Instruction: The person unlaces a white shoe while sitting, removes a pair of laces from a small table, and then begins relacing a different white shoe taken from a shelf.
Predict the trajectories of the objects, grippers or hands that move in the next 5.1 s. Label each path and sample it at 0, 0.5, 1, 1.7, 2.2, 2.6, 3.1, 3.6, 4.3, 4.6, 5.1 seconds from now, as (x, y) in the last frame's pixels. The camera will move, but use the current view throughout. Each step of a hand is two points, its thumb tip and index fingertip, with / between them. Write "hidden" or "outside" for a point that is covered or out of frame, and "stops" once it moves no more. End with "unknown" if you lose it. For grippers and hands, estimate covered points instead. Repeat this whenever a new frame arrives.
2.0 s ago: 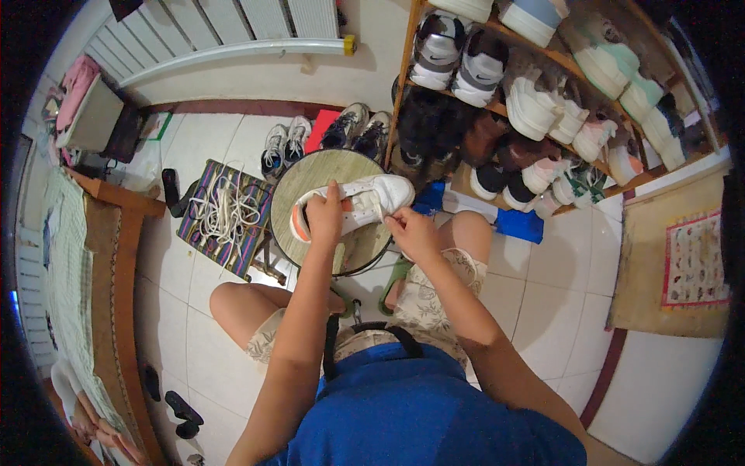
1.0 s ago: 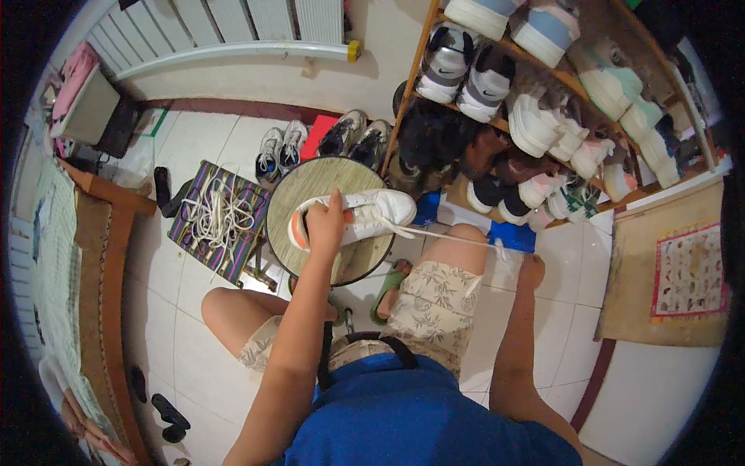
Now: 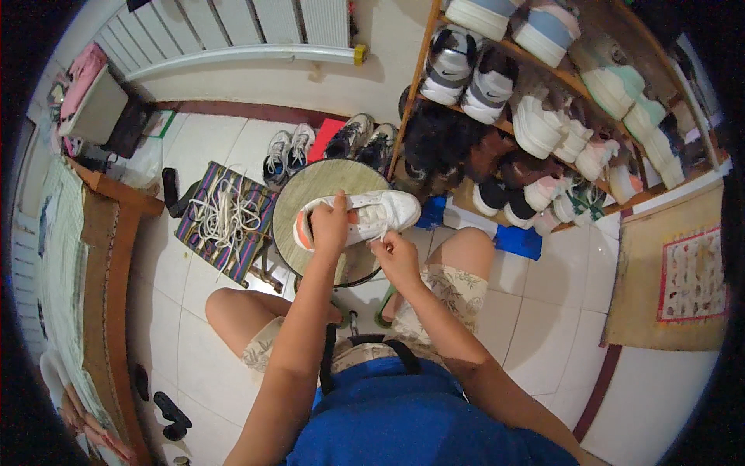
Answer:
white sneaker with orange accents: (359, 218) (354, 213) (344, 211) (342, 222) (342, 222) (342, 222) (350, 214) (462, 229) (609, 199) (614, 179) (603, 169)
white shoelace: (382, 236) (419, 237) (450, 265) (355, 274) (167, 201) (213, 235) hidden hidden hidden hidden hidden
left hand: (341, 192)/(339, 217) (334, 189)/(338, 214) (328, 188)/(336, 208) (316, 289)/(327, 292) (172, 196)/(157, 189) (285, 222)/(274, 205) (299, 218)/(294, 203) (399, 263)/(399, 233) (516, 283)/(520, 258) (502, 284)/(505, 263) (462, 268)/(469, 250)
right hand: (375, 243)/(381, 248) (447, 221)/(440, 232) (464, 239)/(456, 251) (427, 245)/(415, 256) (433, 287)/(424, 294) (432, 294)/(425, 300) (418, 276)/(411, 284) (401, 280)/(440, 249) (611, 225)/(594, 213) (626, 187)/(609, 176) (618, 166)/(612, 174)

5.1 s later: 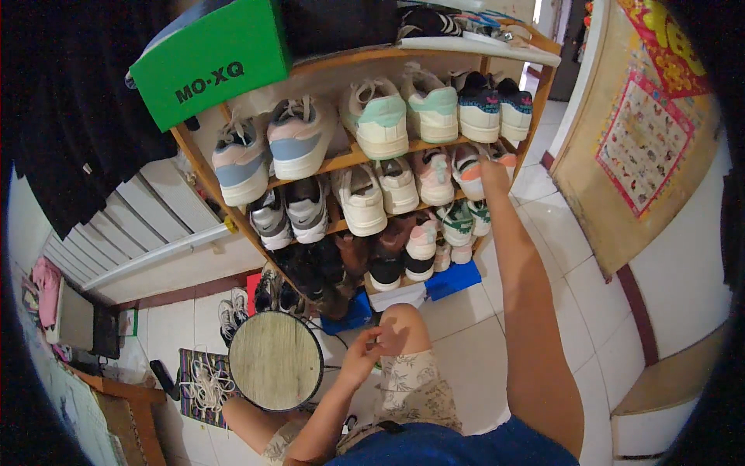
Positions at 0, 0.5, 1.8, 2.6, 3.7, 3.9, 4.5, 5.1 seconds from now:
white sneaker with blue and pink heel: (241, 163) (241, 163) (234, 163) (226, 209) (272, 357) (262, 347) (271, 355) (265, 361)
white shoelace: hidden hidden (227, 128) (250, 213) (276, 338) (258, 327) (267, 338) (258, 347)
left hand: (383, 348)/(383, 331) (382, 354)/(382, 342) (367, 372)/(370, 361) (353, 379)/(354, 370) (271, 383)/(260, 374) (240, 369)/(230, 361) (248, 344)/(247, 335) (252, 353)/(247, 345)
right hand: (482, 157)/(485, 166) (465, 170)/(492, 159) (250, 213)/(248, 187) (273, 279)/(271, 283) (270, 382)/(267, 367) (272, 392)/(263, 387) (288, 327)/(296, 324) (258, 345)/(255, 336)

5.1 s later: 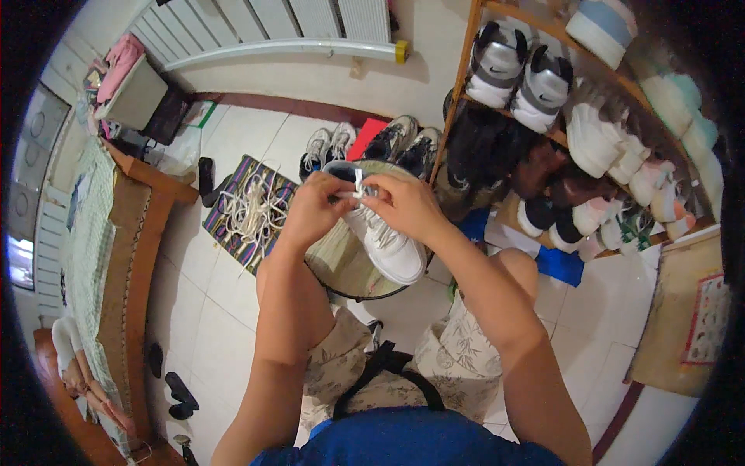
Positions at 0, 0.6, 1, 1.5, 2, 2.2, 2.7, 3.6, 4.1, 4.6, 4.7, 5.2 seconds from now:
white sneaker with blue and pink heel: (380, 231) (380, 231) (380, 231) (392, 223) (388, 221) (388, 221) (385, 223) (390, 201) (381, 199) (386, 205) (383, 206) (390, 215)
white shoelace: (364, 200) (333, 188) (367, 203) (405, 179) (386, 195) (388, 195) (360, 180) (362, 189) (375, 198) (376, 233) (391, 199) (411, 222)
left hand: (351, 204)/(350, 189) (233, 175)/(237, 172) (333, 189)/(322, 166) (358, 194)/(359, 191) (290, 167)/(306, 163) (291, 168)/(294, 167) (356, 214)/(359, 193) (366, 210)/(359, 196) (358, 212)/(349, 197) (361, 212)/(351, 197) (363, 212)/(353, 196) (381, 192)/(383, 170)
right hand: (369, 198)/(371, 185) (373, 197)/(378, 190) (373, 193)/(379, 187) (431, 152)/(434, 146) (446, 147)/(446, 149) (437, 153)/(444, 146) (366, 215)/(376, 203) (370, 216)/(380, 209) (376, 210)/(393, 202) (376, 286)/(387, 289) (379, 216)/(385, 221) (393, 184)/(398, 181)

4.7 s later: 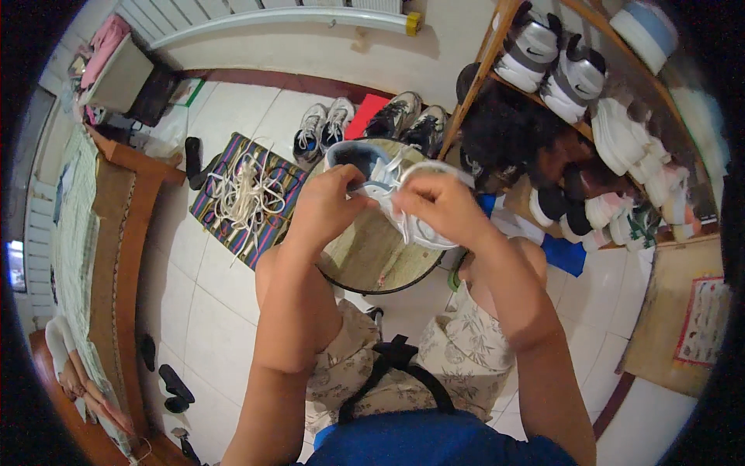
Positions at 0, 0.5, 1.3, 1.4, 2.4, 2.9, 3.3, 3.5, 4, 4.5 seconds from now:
white sneaker with blue and pink heel: (393, 192) (401, 202) (396, 207) (395, 207) (400, 220) (403, 218) (413, 219) (406, 222) (413, 220) (415, 221)
white shoelace: (407, 186) (424, 211) (410, 200) (409, 200) (409, 203) (405, 208) (436, 188) (419, 214) (452, 199) (423, 195)
left hand: (372, 199)/(361, 181) (394, 177)/(397, 153) (349, 163)/(366, 141) (355, 168)/(375, 148) (367, 186)/(369, 174) (375, 186)/(376, 174) (380, 189)/(383, 177) (379, 191)/(379, 179) (382, 190)/(382, 179) (397, 208)/(393, 189)
right hand: (395, 206)/(400, 211) (406, 169)/(410, 165) (389, 171)/(403, 168) (388, 171)/(402, 168) (403, 158)/(409, 165) (394, 178)/(402, 174) (456, 137)/(465, 136) (404, 174)/(411, 161) (469, 131)/(476, 130) (429, 186)/(421, 185)

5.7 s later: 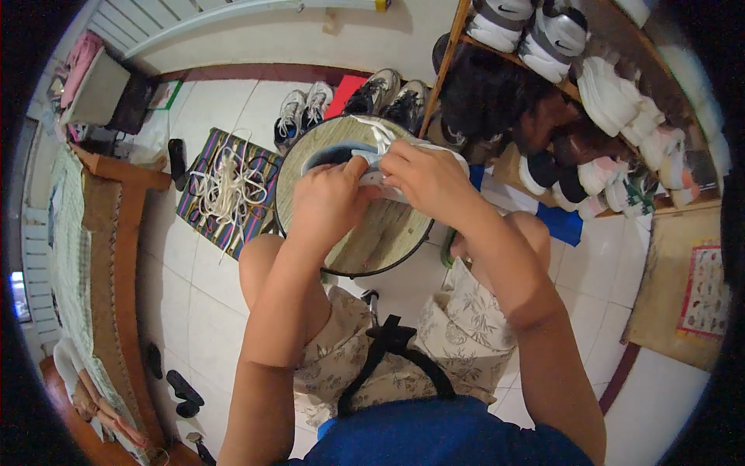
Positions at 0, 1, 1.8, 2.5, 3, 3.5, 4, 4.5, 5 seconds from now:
white sneaker with blue and pink heel: (384, 171) (382, 167) (382, 155) (383, 154) (388, 156) (386, 160) (383, 162) (396, 178) (393, 186)
white shoelace: (384, 142) (395, 149) (388, 143) (392, 142) (433, 135) (446, 153) (401, 159) (404, 177) (403, 171)
left hand: (376, 190)/(358, 172) (372, 182)/(355, 167) (374, 180)/(358, 165) (381, 179)/(359, 166) (377, 178)/(363, 165) (383, 178)/(368, 164) (362, 158)/(356, 147) (375, 168)/(359, 147) (372, 173)/(369, 146)
right hand: (388, 184)/(391, 172) (408, 161)/(420, 152) (393, 168)/(407, 154) (394, 161)/(403, 144) (504, 97)/(493, 97) (527, 95)/(508, 111) (432, 147)/(438, 137) (420, 166)/(425, 160) (404, 160)/(401, 149)

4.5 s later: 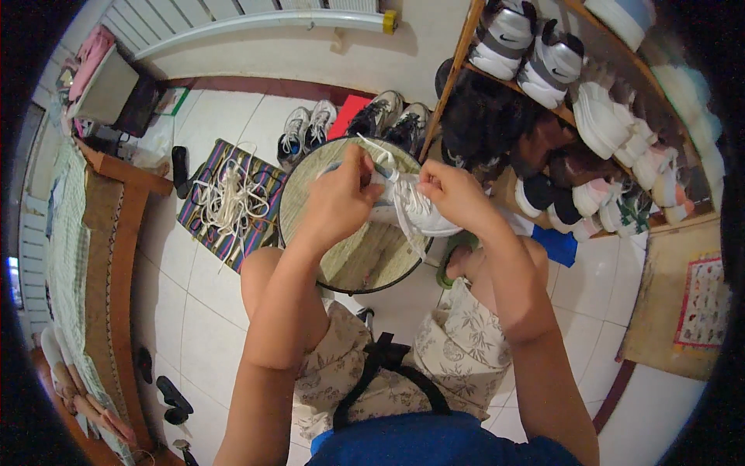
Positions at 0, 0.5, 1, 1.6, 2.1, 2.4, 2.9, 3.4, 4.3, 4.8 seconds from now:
white shoelace: (404, 198) (403, 193) (403, 205) (399, 187) (386, 146) (388, 187) (386, 188) (403, 199) (411, 186) (406, 198)
left hand: (376, 188)/(361, 168) (374, 193)/(372, 167) (380, 191)/(380, 165) (376, 186)/(376, 170) (389, 189)/(380, 175) (356, 171)/(367, 162) (378, 164)/(381, 167) (369, 150)/(380, 166) (376, 157)/(384, 167) (377, 160)/(383, 168)
right hand: (419, 188)/(424, 182) (405, 181)/(401, 171) (394, 173)/(388, 166) (406, 183)/(403, 172) (391, 180)/(381, 170) (419, 156)/(422, 153) (395, 189)/(403, 188) (401, 178)/(407, 186) (425, 154)/(426, 170) (397, 177)/(407, 181)

